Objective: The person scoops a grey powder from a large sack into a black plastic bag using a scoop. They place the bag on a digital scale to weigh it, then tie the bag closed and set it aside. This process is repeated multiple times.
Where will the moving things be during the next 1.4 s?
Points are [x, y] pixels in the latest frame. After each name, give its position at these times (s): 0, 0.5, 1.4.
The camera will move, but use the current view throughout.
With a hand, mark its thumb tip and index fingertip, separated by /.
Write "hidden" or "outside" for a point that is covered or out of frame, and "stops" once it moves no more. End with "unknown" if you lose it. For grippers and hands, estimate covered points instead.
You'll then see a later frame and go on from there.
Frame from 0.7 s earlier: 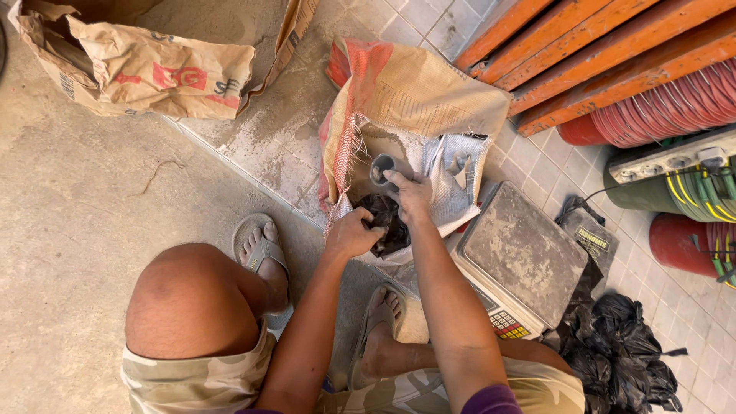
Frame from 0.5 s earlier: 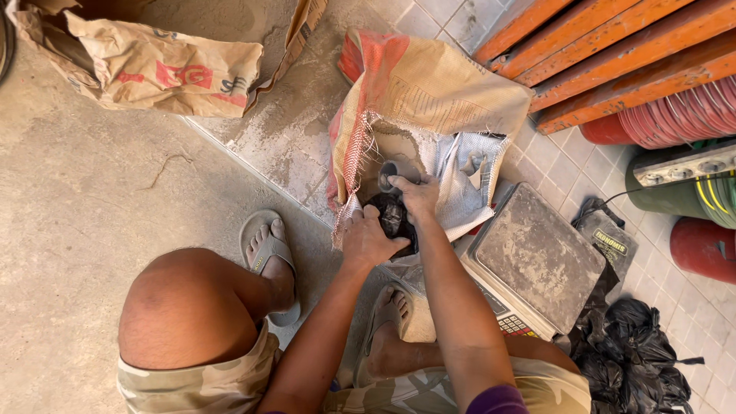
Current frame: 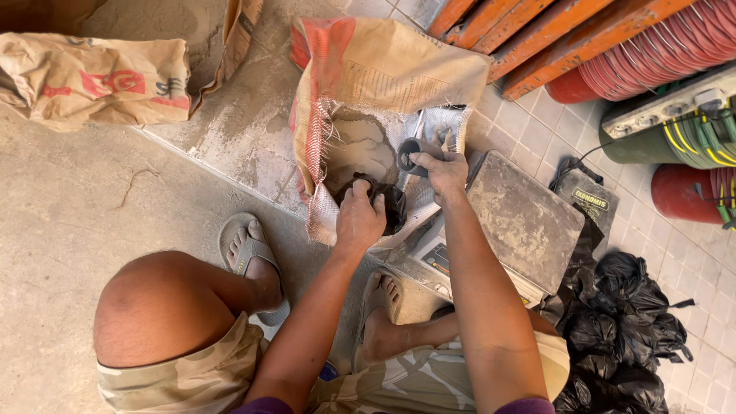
grey cup scoop: [413, 155] [421, 171] [430, 161]
black plastic bag: [379, 205] [361, 197] [402, 221]
left hand: [376, 195]/[366, 186] [389, 193]/[394, 189] [412, 199]/[418, 195]
right hand: [403, 154]/[421, 155] [413, 169]/[432, 171] [428, 159]/[445, 162]

